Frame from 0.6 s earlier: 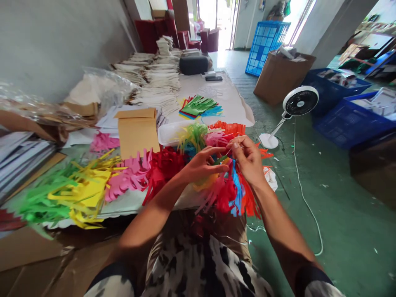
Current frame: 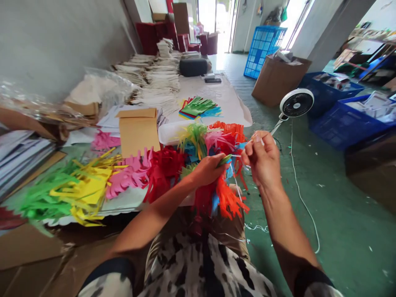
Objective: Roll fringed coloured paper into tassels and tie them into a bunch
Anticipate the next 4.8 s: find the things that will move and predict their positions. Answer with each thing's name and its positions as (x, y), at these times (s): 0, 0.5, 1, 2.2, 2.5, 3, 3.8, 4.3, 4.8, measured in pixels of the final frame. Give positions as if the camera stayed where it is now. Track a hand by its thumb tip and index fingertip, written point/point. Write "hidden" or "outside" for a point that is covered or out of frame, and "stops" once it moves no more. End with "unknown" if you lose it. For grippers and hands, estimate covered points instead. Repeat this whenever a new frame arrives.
left hand: (230, 167)/(224, 170) (239, 181)/(242, 179) (229, 162)/(242, 158) (230, 125)/(228, 122) (211, 133)/(217, 133) (214, 148)/(213, 149) (237, 146)/(233, 145) (235, 146)/(232, 145) (234, 147)/(232, 148)
right hand: (252, 138)/(251, 143) (257, 165)/(254, 166) (241, 165)/(236, 169) (236, 168)/(232, 169) (236, 167)/(232, 169) (240, 163)/(235, 165) (235, 148)/(231, 154) (235, 147)/(233, 155) (234, 147)/(231, 151)

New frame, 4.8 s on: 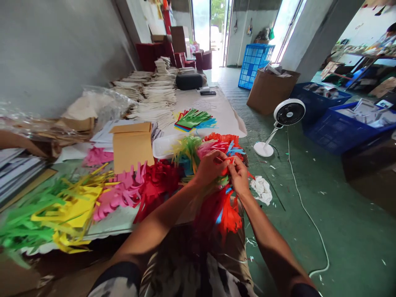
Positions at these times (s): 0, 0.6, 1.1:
right hand: (228, 161)/(226, 164) (238, 158)/(240, 148) (236, 159)/(235, 152)

